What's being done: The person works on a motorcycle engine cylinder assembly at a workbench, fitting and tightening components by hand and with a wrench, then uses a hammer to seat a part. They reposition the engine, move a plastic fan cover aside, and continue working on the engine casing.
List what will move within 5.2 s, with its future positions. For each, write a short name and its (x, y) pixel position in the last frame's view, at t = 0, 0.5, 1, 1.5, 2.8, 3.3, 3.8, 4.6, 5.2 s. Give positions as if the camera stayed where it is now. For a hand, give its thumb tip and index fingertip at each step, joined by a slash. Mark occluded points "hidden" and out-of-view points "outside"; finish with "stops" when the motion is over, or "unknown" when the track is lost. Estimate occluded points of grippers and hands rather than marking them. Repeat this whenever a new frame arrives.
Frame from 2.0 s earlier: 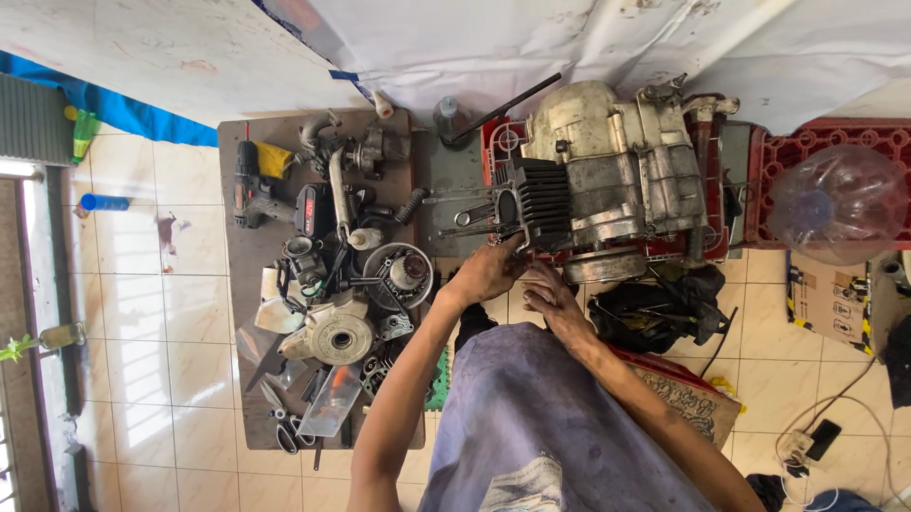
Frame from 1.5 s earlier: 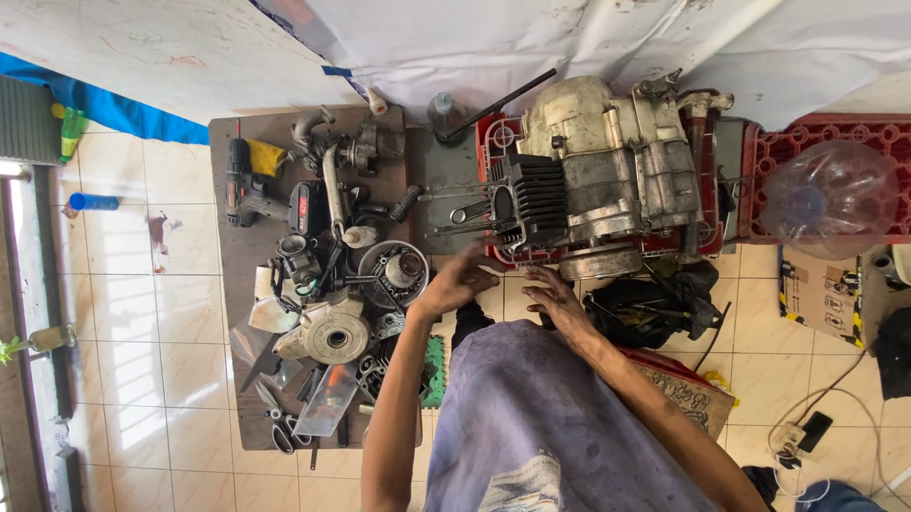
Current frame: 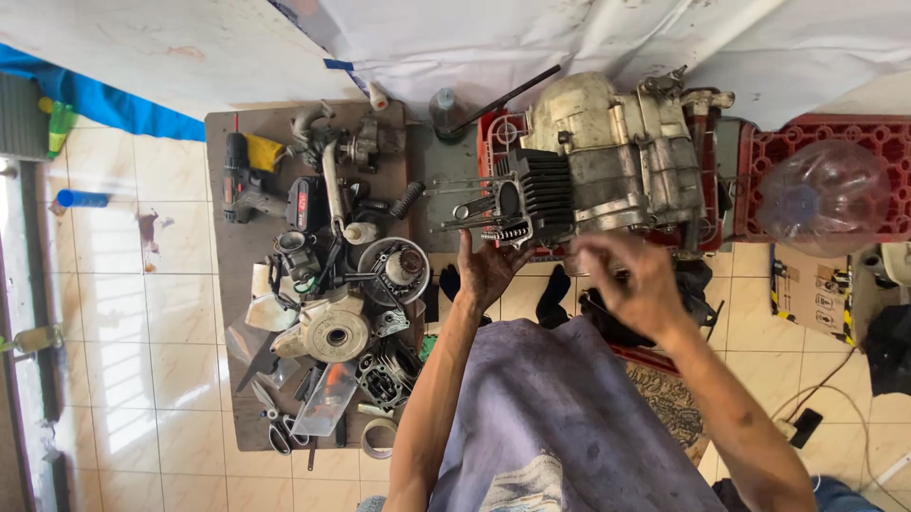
claw hammer with dark grip: (699, 164) (699, 164) (699, 164) (699, 164) (699, 164) (699, 164) (707, 168) (752, 172) (681, 154)
left hand: (460, 228)/(510, 218) (432, 234)/(507, 206) (443, 228)/(513, 208) (474, 244)/(506, 249) (542, 255)/(556, 152) (598, 244)/(594, 229) (580, 259)/(576, 253) (468, 218)/(464, 212) (684, 253)/(749, 242)
right hand: (585, 253)/(577, 248) (498, 173)/(540, 138) (496, 188)/(524, 137) (521, 184)/(532, 134) (741, 231)/(739, 225) (693, 212)/(718, 185) (687, 188)/(701, 173) (741, 179)/(734, 194) (678, 178)/(667, 132)

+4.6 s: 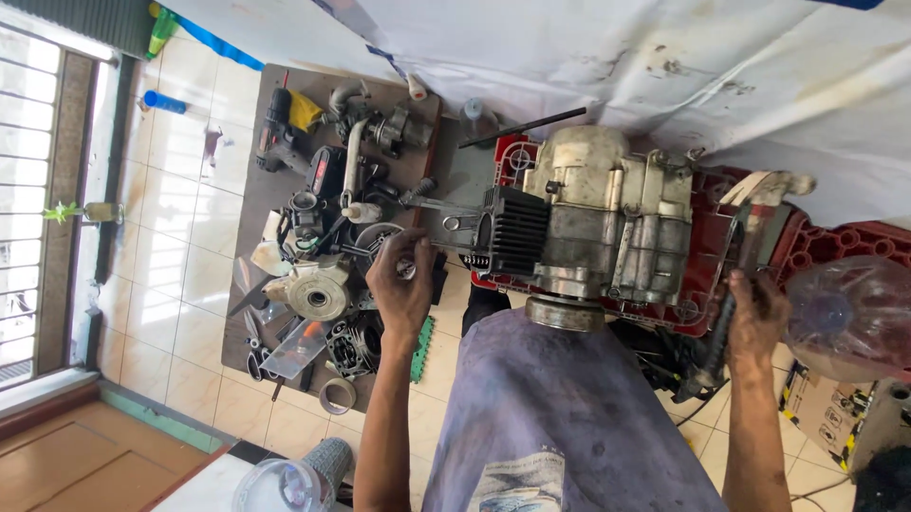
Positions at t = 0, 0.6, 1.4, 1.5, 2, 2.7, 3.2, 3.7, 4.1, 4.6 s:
claw hammer with dark grip: (740, 270) (614, 246) (509, 207) (498, 211) (479, 211) (478, 180) stops
left hand: (420, 242)/(419, 235) (608, 337)/(657, 351) (433, 210)/(439, 190) (421, 214)/(426, 194) (403, 215)/(399, 204) (387, 159)/(390, 167) (400, 160)/(405, 191) (401, 150)/(408, 174) (387, 146)/(392, 165) (400, 141)/(399, 167)
right hand: (730, 273)/(723, 285) (619, 266)/(629, 216) (620, 225)/(635, 196) (609, 226)/(619, 199) (583, 225)/(592, 193) (575, 211)/(591, 179) (564, 203)/(569, 168) (560, 218)/(561, 189) (582, 215)/(590, 187) (558, 227)/(563, 199)

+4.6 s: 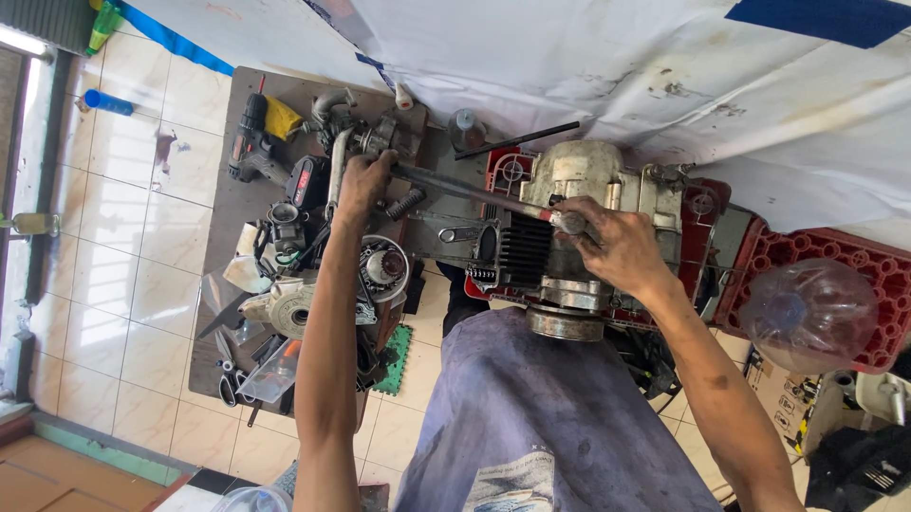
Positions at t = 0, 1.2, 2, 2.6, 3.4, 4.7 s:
claw hammer with dark grip: (484, 196) (851, 297) (728, 252) (694, 243) stops
left hand: (392, 152)/(390, 178) (654, 359)/(639, 348) (519, 291)/(531, 259) (435, 280)/(443, 289) (455, 244)/(497, 243) (471, 245)/(491, 242)
right hand: (558, 240)/(562, 213) (796, 307)/(797, 270) (692, 278)/(713, 263) (688, 274)/(698, 263) (485, 234)/(510, 199) (494, 222)/(515, 193)

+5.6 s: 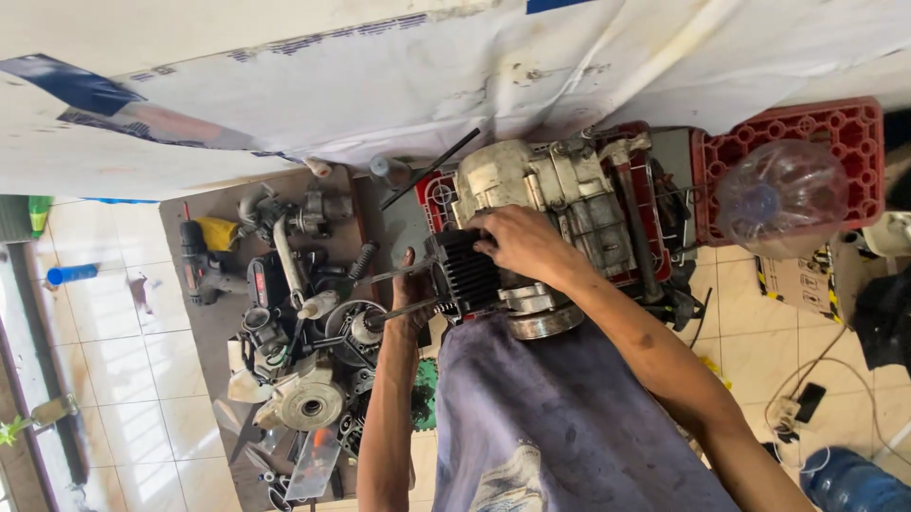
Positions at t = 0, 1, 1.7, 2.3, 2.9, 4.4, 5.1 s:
left hand: (409, 248)/(448, 247) (354, 278)/(425, 241) (420, 319)/(420, 313) (421, 313)/(416, 311) (398, 322)/(392, 304) (751, 248)/(750, 212) (712, 232)/(701, 204)
right hand: (473, 252)/(470, 226) (478, 245)/(469, 233) (517, 206)/(512, 199) (519, 205)/(514, 198) (581, 202)/(579, 195) (796, 258)/(803, 258) (771, 266)/(782, 261)

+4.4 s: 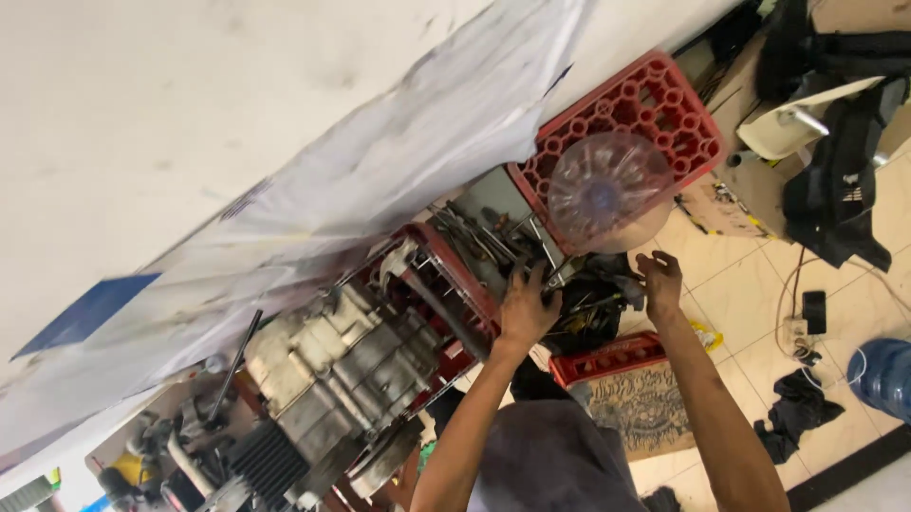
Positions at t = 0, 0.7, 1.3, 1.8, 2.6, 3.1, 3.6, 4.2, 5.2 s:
clear round plastic jug cover: (609, 192) (615, 198) (622, 271) (628, 342) (628, 328) (292, 426) outside outside (145, 509)
left hand: (559, 290)/(542, 258) (541, 274)/(523, 250) (566, 289)/(550, 257) (566, 351)/(566, 313) (553, 408)/(502, 344) outside outside outside outside
right hand: (641, 251)/(652, 243) (645, 251)/(658, 237) (644, 331)/(662, 310) (627, 403)/(643, 392) (667, 414)/(673, 380) (414, 426)/(397, 375) outside outside/(126, 504) outside

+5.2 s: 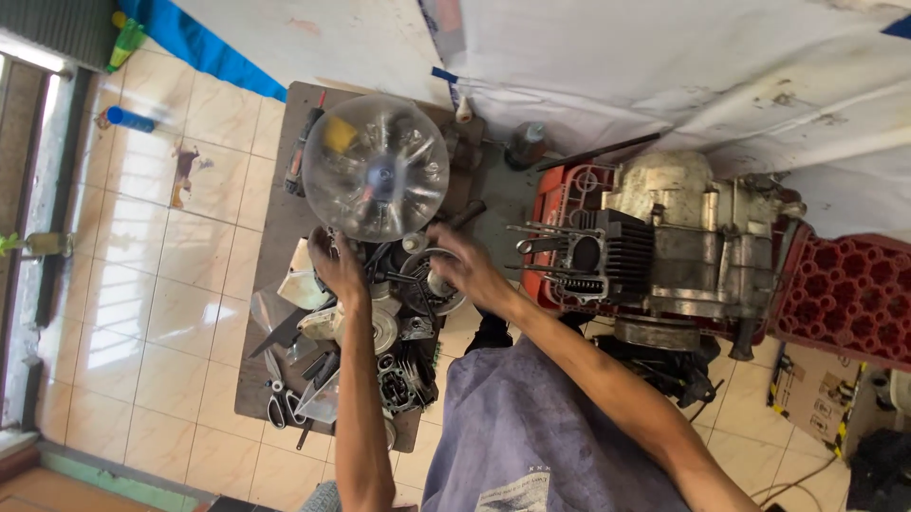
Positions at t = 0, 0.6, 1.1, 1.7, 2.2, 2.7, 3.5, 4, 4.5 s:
motorcycle engine with finned cylinder: (686, 245) (686, 245) (675, 246) (658, 250) (654, 251) (688, 247) (728, 240) (763, 230) (823, 230)
left hand: (342, 234)/(323, 228) (535, 252)/(545, 239) (533, 248)/(552, 254) (518, 287)/(514, 287) (509, 277)/(499, 281) (529, 256)/(548, 247) (739, 324)/(713, 277) (750, 292)/(732, 288) (758, 295)/(742, 290)
right hand: (432, 264)/(429, 230) (784, 268)/(790, 269) (736, 253)/(698, 255) (741, 251)/(706, 253) (742, 250)/(715, 252) (770, 245)/(753, 233) (756, 257)/(729, 251) (713, 250)/(719, 231) (844, 254)/(852, 238)

